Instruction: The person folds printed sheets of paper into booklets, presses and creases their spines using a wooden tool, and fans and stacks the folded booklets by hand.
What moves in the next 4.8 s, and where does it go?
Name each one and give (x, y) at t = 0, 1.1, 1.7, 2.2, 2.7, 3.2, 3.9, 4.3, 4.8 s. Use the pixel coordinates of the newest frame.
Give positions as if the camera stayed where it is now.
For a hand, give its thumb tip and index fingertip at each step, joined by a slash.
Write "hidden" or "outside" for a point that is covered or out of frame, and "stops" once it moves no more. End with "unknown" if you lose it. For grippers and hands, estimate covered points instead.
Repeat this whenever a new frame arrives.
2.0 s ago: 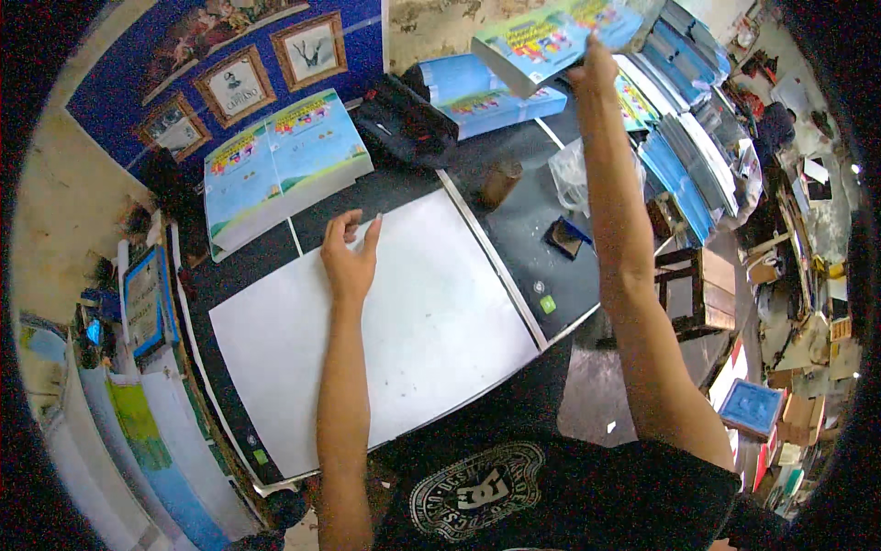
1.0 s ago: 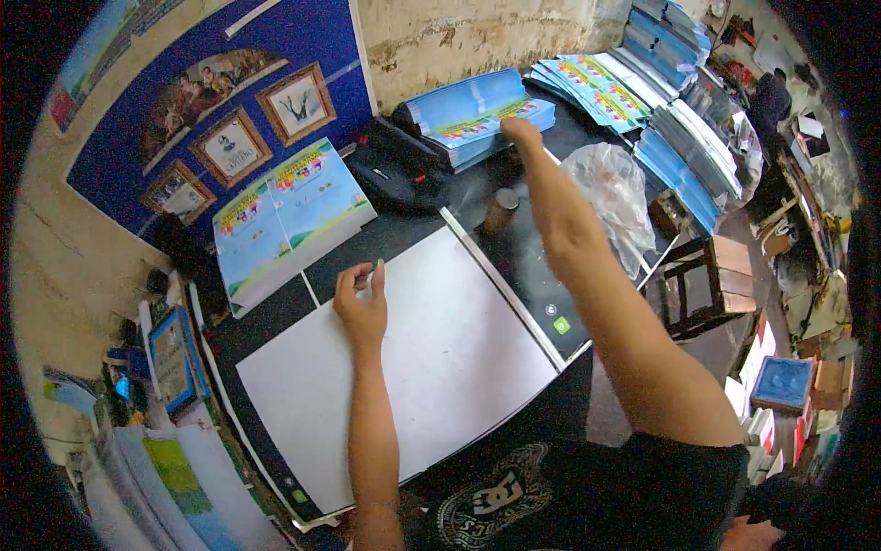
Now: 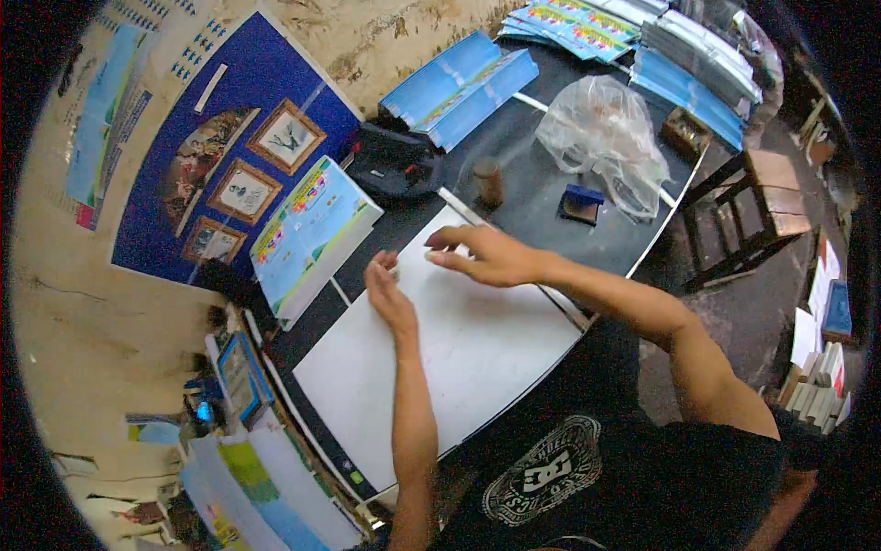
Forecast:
batch of printed sheets with colourful cover and white back: (306, 229) (306, 229) (306, 228) (307, 228) (308, 226) (253, 244) (350, 333) (345, 332) (373, 355)
left hand: (382, 264)/(386, 253) (314, 269)/(307, 260) (307, 264)/(306, 260) (305, 262)/(304, 260) (294, 258)/(293, 255) (210, 305)/(211, 306) (318, 403)/(346, 400) (356, 381)/(341, 375) (375, 383)/(359, 378)
right hand: (434, 254)/(428, 238) (404, 289)/(410, 287) (406, 290)/(410, 286) (407, 291)/(409, 286) (408, 288)/(410, 284) (394, 298)/(393, 251) (428, 319)/(417, 309) (436, 324)/(423, 315) (447, 337)/(437, 327)

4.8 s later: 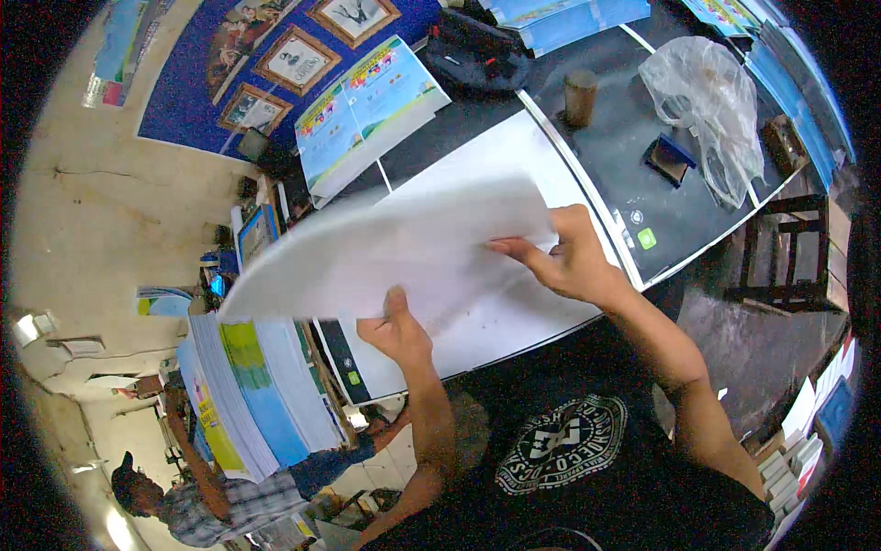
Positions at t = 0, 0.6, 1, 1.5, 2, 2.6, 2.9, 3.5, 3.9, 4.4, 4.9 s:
batch of printed sheets with colourful cover and white back: (399, 251) (424, 229) (441, 259) (474, 269) (463, 285) (484, 259) (474, 250) (477, 246) (487, 253) (522, 320) (536, 306)
left hand: (394, 283)/(378, 273) (399, 282)/(394, 278) (409, 277)/(399, 274) (372, 297)/(363, 272) (311, 309)/(264, 295) (397, 298)/(383, 292) (404, 296)/(389, 291) (413, 292)/(404, 292) (408, 319)/(404, 310) (441, 355)/(429, 351) (454, 349)/(444, 344)
right hand: (492, 249)/(483, 235) (507, 224)/(504, 209) (515, 228)/(511, 218) (566, 233)/(619, 104) (556, 281)/(542, 243) (564, 232)/(566, 219) (562, 222)/(567, 210) (563, 222)/(568, 210) (572, 252)/(575, 244) (649, 313)/(661, 275) (632, 301)/(607, 285)

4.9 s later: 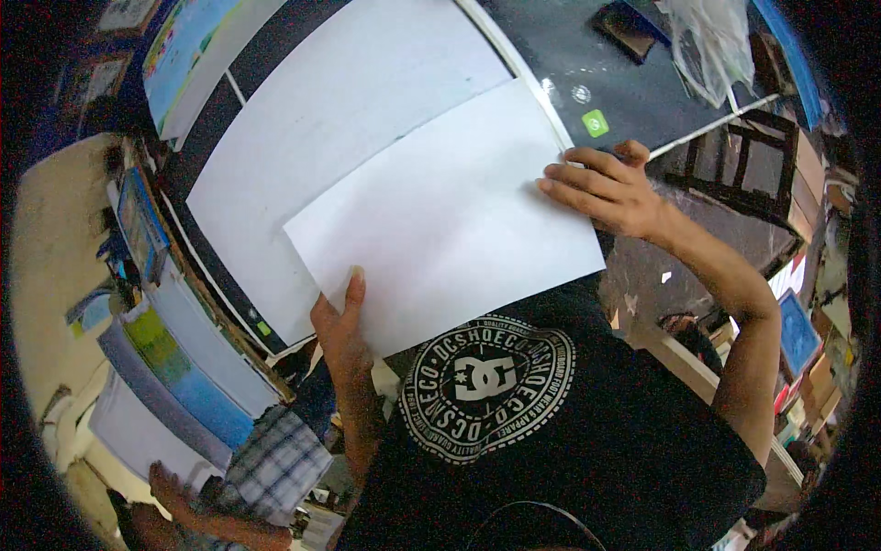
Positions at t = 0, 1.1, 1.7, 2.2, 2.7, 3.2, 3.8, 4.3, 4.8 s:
left hand: (357, 275)/(348, 267) (368, 295)/(346, 275) (360, 294)/(344, 277) (361, 294)/(343, 278) (360, 296)/(341, 278) (364, 294)/(347, 278) (346, 296)/(337, 282) (333, 302)/(328, 287) (337, 276)/(331, 276)
right hand: (578, 201)/(544, 181) (586, 186)/(554, 159) (576, 187)/(554, 164) (577, 190)/(553, 153) (570, 195)/(544, 147) (577, 187)/(558, 146) (570, 186)/(547, 125) (556, 200)/(530, 116) (533, 188)/(549, 108)

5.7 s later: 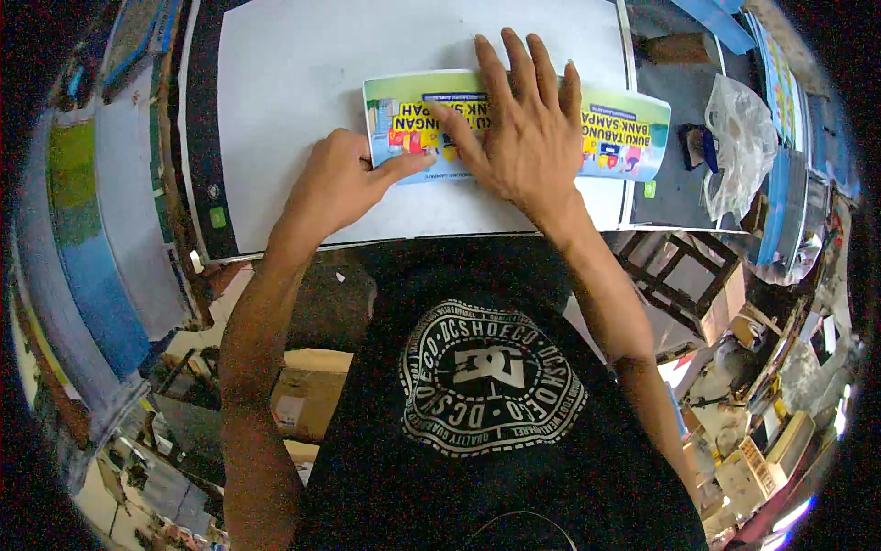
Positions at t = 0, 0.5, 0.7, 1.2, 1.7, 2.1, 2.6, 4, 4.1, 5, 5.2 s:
batch of printed sheets with colourful cover and white back: (516, 131) (508, 128) (507, 125) (499, 125) (495, 121) (516, 126) (509, 134) (507, 127) stops
left hand: (420, 163)/(392, 167) (424, 172)/(398, 177) (362, 130)/(324, 124) (508, 97)/(463, 38) (501, 79)/(458, 24) (496, 109)/(480, 65) (494, 106)/(492, 63) (468, 103)/(443, 71) (467, 101)/(442, 71) (473, 101)/(446, 75) (484, 102)/(460, 71)
right hand: (440, 113)/(485, 43) (439, 124)/(475, 59) (444, 120)/(477, 60) (477, 117)/(475, 58) (484, 118)/(488, 54) (521, 107)/(536, 53) (510, 110)/(535, 54) (581, 228)/(620, 60) (582, 194)/(593, 67) (653, 248)/(692, 103) (571, 148)/(614, 66)

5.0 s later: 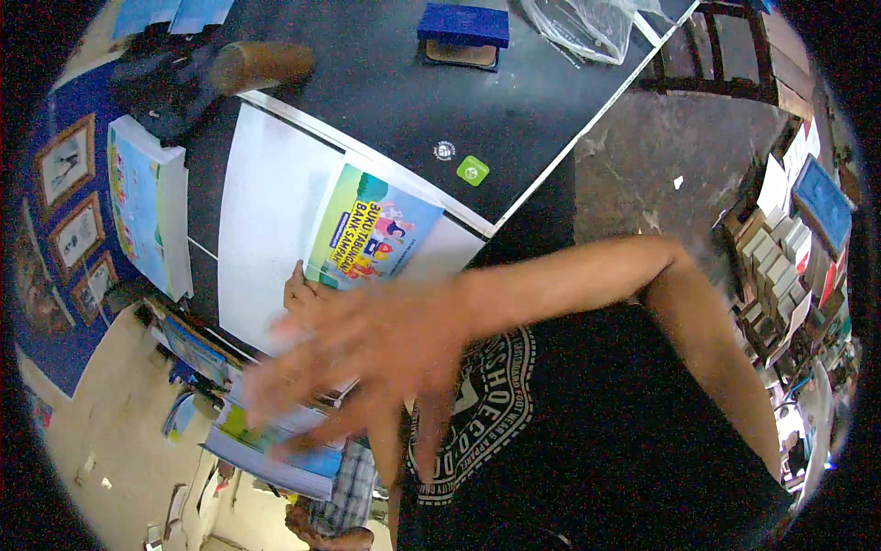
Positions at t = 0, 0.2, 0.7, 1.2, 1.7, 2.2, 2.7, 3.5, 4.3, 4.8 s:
batch of printed sheets with colourful cover and white back: (355, 255) (355, 255) (355, 255) (355, 255) (355, 255) (355, 255) (355, 255) (356, 254) (377, 239) (376, 235)
brown wooden cylinder tool: (263, 66) (263, 66) (321, 222) (383, 343) (394, 328) (423, 308) (442, 245) (402, 296) (392, 325) (379, 342)
left hand: (320, 279)/(302, 268) (323, 273)/(302, 260) (318, 270)/(302, 252) (318, 263)/(306, 253) (313, 276)/(302, 260) (307, 281)/(294, 265) (312, 279)/(296, 264) (324, 256)/(288, 256) (353, 266)/(318, 225) (359, 265)/(320, 220)
right hand: (382, 402)/(269, 332) (343, 313)/(278, 254) (188, 56)/outside (371, 388)/(364, 361) (391, 380)/(379, 329) (417, 349)/(422, 314) (411, 283)/(420, 268) (380, 354)/(385, 317) (370, 370)/(389, 345) (375, 402)/(382, 367)

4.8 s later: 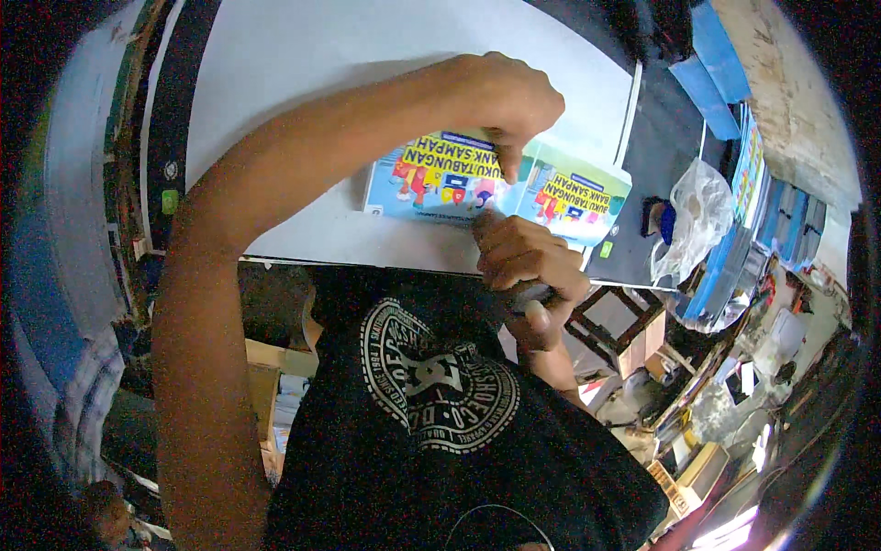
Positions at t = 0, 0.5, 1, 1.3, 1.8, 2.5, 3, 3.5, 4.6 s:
batch of printed sheets with colourful cover and white back: (507, 182) (507, 183) (511, 184) (525, 192) (528, 193) (505, 180) (502, 173) (496, 177) (506, 183)
brown wooden cylinder tool: (512, 264) (477, 264) (436, 269) (401, 265) (415, 270) (634, 105) stops
left hand: (499, 182)/(513, 121) (498, 178)/(517, 126) (507, 176)/(528, 135) (517, 168)/(538, 133) (518, 176)/(547, 140) (501, 182)/(521, 121) (510, 143)/(543, 81) (407, 98)/(397, 50) (500, 158)/(499, 84)
right hand: (518, 329)/(505, 292) (467, 322)/(461, 281) (417, 349)/(403, 307) (372, 327)/(360, 294) (396, 349)/(378, 292) (714, 117)/(708, 102) (532, 140)/(550, 112) (534, 146)/(551, 126) (517, 148)/(542, 140)

